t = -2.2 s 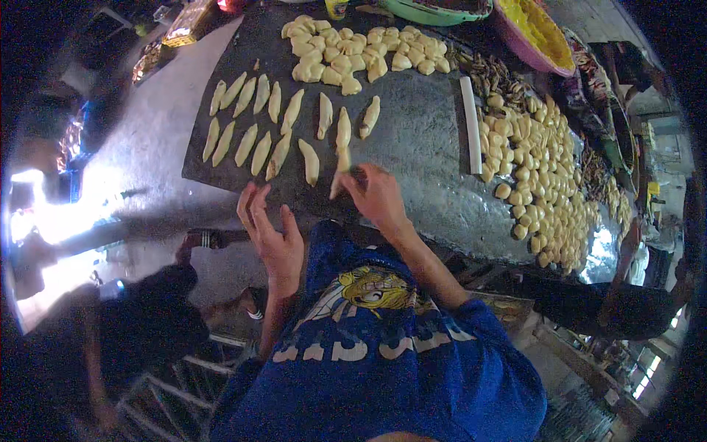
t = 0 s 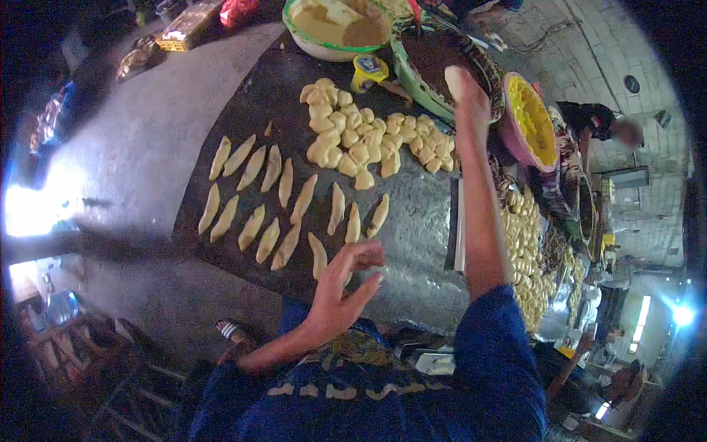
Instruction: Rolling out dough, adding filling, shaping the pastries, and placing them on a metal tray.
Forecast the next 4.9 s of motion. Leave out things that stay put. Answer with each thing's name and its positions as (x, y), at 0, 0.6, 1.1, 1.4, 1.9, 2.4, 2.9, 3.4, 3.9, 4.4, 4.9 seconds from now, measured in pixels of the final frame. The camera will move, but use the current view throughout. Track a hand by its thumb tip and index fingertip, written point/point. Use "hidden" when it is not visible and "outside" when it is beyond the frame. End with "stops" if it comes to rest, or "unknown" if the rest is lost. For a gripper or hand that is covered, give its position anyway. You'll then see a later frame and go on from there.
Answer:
pale dough pastry: (454, 82) (422, 167) (382, 256) (368, 287) (386, 258) (379, 254) (414, 290) (437, 335) (430, 341) (417, 322) (418, 313)
dark filling strip: hidden hidden hidden hidden hidden hidden (404, 284) (419, 320) hidden hidden hidden
left hand: (386, 280)/(379, 243) (349, 263)/(352, 252) (369, 266)/(374, 250) (346, 287)/(347, 281) (358, 245)/(371, 241) (351, 250)/(364, 242) (375, 273)/(390, 263) (407, 311)/(414, 300) (412, 333)/(412, 326) (402, 315)/(410, 307) (401, 303)/(399, 295)
right hand: (469, 73)/(453, 70) (432, 60)/(434, 69) (394, 225)/(381, 253) (377, 284)/(362, 286) (451, 184)/(453, 181) (462, 144)/(463, 142) (418, 286)/(421, 276) (417, 342)/(425, 342) (425, 327)/(426, 318) (415, 319)/(419, 309) (418, 311)/(415, 309)

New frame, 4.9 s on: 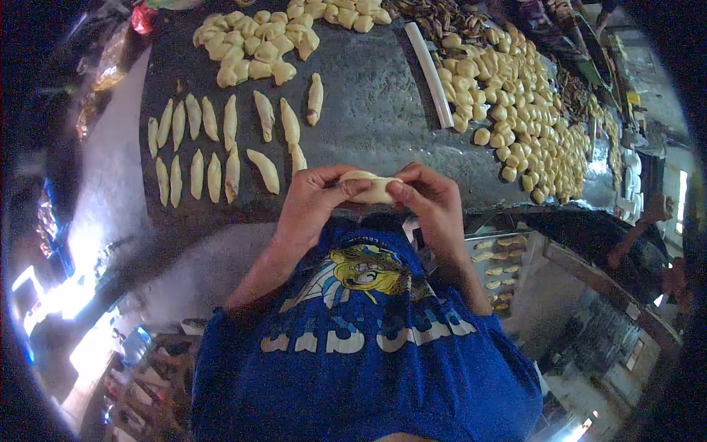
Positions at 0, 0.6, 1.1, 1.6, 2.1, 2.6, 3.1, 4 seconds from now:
white rolling pin: (430, 75) (430, 75) (430, 75) (430, 75) (432, 72) (396, 132) (385, 174) (386, 146)
pale dough pastry: (371, 189) (445, 235) (397, 186) (392, 178) stops
left hand: (363, 184)/(364, 175) (416, 234)/(418, 219) (359, 179)/(359, 177) (371, 197)/(364, 165) (371, 206)/(363, 173) (361, 206)/(349, 176) (366, 190)/(358, 154) (369, 170)/(372, 144)
right hand: (392, 188)/(390, 188) (456, 221)/(448, 213) (416, 178)/(416, 177) (410, 195)/(409, 176) (425, 122)/(436, 105) (435, 164)/(435, 144) (406, 187)/(400, 162) (417, 160)/(416, 140)

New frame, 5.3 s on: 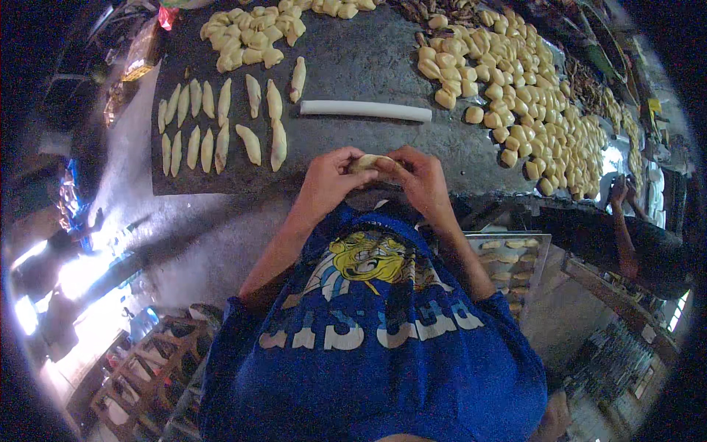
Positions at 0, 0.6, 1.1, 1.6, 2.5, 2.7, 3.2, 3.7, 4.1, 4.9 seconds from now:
white rolling pin: (366, 109) (366, 109) (366, 109) (361, 112) (365, 144) (367, 135) (364, 112) (371, 150) (366, 163) (363, 167)
left hand: (371, 171)/(370, 164) (353, 171)/(356, 163) (343, 153)/(342, 142) (347, 175)/(337, 146) (346, 146)/(334, 110) (351, 125)/(334, 92) (352, 73)/(339, 41) (346, 142)/(330, 111) (334, 170)/(328, 145) (332, 174)/(331, 156)
right hand: (384, 164)/(384, 162) (390, 166)/(384, 162) (397, 155)/(400, 144) (404, 133)/(401, 108) (392, 150)/(398, 121) (394, 127)/(405, 98) (398, 107)/(396, 76) (404, 165)/(402, 138) (411, 167)/(400, 143) (410, 164)/(395, 148)

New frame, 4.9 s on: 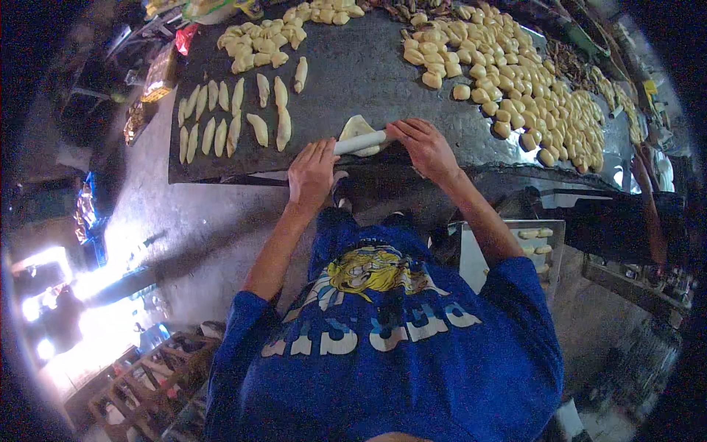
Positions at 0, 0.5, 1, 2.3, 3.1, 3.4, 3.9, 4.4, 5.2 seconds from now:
white rolling pin: (360, 143) (365, 149) (360, 144) (372, 110) (357, 114) (351, 104) (420, 64) stops
pale dough pastry: (359, 130) (359, 130) (359, 130) (359, 130) (359, 130) (359, 130) (362, 136) (360, 133) (353, 98)
left hand: (334, 156)/(332, 138) (335, 168)/(340, 142) (329, 158)/(330, 139) (342, 141)/(338, 117) (327, 91)/(305, 68) (330, 100)/(319, 81) (358, 162)/(352, 150) (342, 142)/(329, 129) (289, 90)/(279, 74)
right hand: (406, 143)/(390, 126) (410, 151)/(397, 134) (408, 145)/(388, 126) (411, 123)/(403, 107) (366, 79)/(368, 54) (382, 98)/(367, 80) (397, 149)/(388, 137) (387, 130)/(383, 112) (366, 85)/(363, 69)

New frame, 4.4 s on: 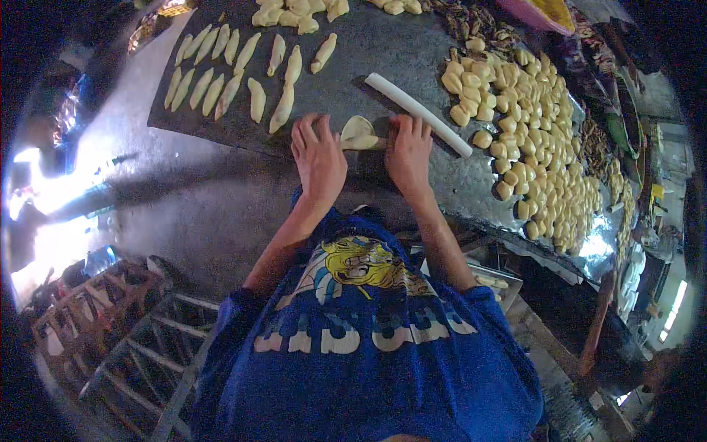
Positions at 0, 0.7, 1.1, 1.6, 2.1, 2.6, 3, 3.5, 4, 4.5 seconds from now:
pale dough pastry: (360, 136) (367, 94) (369, 83) (364, 45) (364, 45) (364, 45) (364, 45) (439, 185) (476, 301) (435, 330)
rolled dough pastry: (324, 53) (324, 53) (324, 53) (324, 53) (324, 53) (324, 53) (324, 53) (353, 36) (404, 75) (432, 321)
left hand: (338, 138)/(330, 120) (303, 65)/(298, 44) (269, 121)/(268, 98) (248, 75)/(249, 52) (326, 53)/(327, 32) (328, 50)/(326, 31) (336, 51)/(335, 25) (343, 50)/(344, 47) (397, 64)/(405, 51) (436, 322)/(437, 311)
right hand: (390, 140)/(392, 121) (387, 86)/(391, 68) (369, 95)/(369, 69) (396, 70)/(406, 72) (362, 49)/(384, 57) (412, 220)/(420, 218) (410, 163)/(419, 156) (366, 43)/(380, 46) (470, 299)/(468, 303) (427, 336)/(429, 344)

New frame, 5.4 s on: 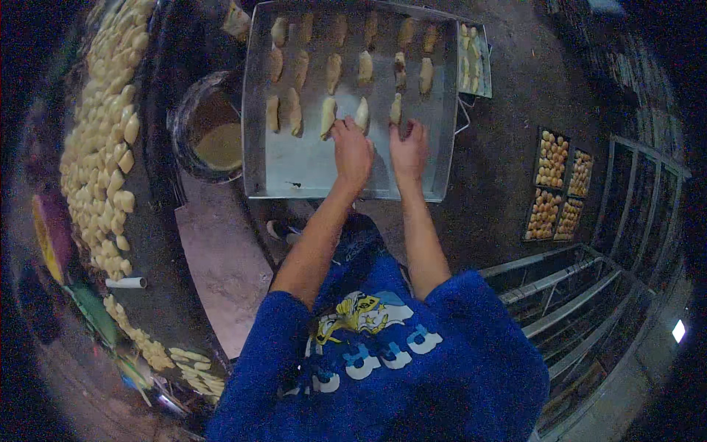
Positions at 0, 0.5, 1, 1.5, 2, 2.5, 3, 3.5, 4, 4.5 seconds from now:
pale dough pastry: (362, 114) (364, 115) hidden hidden hidden (353, 143) (353, 143) hidden hidden hidden
rolled dough pastry: (395, 109) (398, 113) hidden hidden hidden (388, 137) (388, 137) hidden hidden hidden
rolled dough pastry: (182, 354) (182, 354) (182, 354) (182, 354) (178, 349) (175, 351) (271, 159) hidden hidden hidden
rolled dough pastry: hidden hidden hidden (195, 353) (192, 327) (460, 116) (419, 131) hidden hidden hidden
rolled dough pastry: (184, 353) (184, 353) (184, 353) (184, 353) (184, 353) (184, 353) (184, 353) (184, 353) (184, 353) (178, 340)
curved rolled dough pastry: (204, 366) (204, 366) (204, 366) (204, 366) (204, 366) (204, 366) (204, 366) (204, 366) (204, 366) (193, 341)
left hand: (363, 138)/(354, 124) (368, 136)/(356, 121) (290, 278)/(279, 253) (200, 374)/(195, 373) (182, 332)/(178, 341) (166, 345)/(157, 347) (274, 169)/(260, 151) (302, 163)/(291, 154) (182, 368)/(181, 368) (182, 335)/(180, 341)
right hand: (397, 126)/(411, 123) (397, 136)/(410, 127) (312, 181)/(313, 165) (204, 352)/(194, 343) (199, 326)/(197, 315) (452, 120)/(467, 112) (396, 161)/(407, 146) (355, 183)/(361, 162) (203, 357)/(190, 353) (202, 345)/(196, 334)

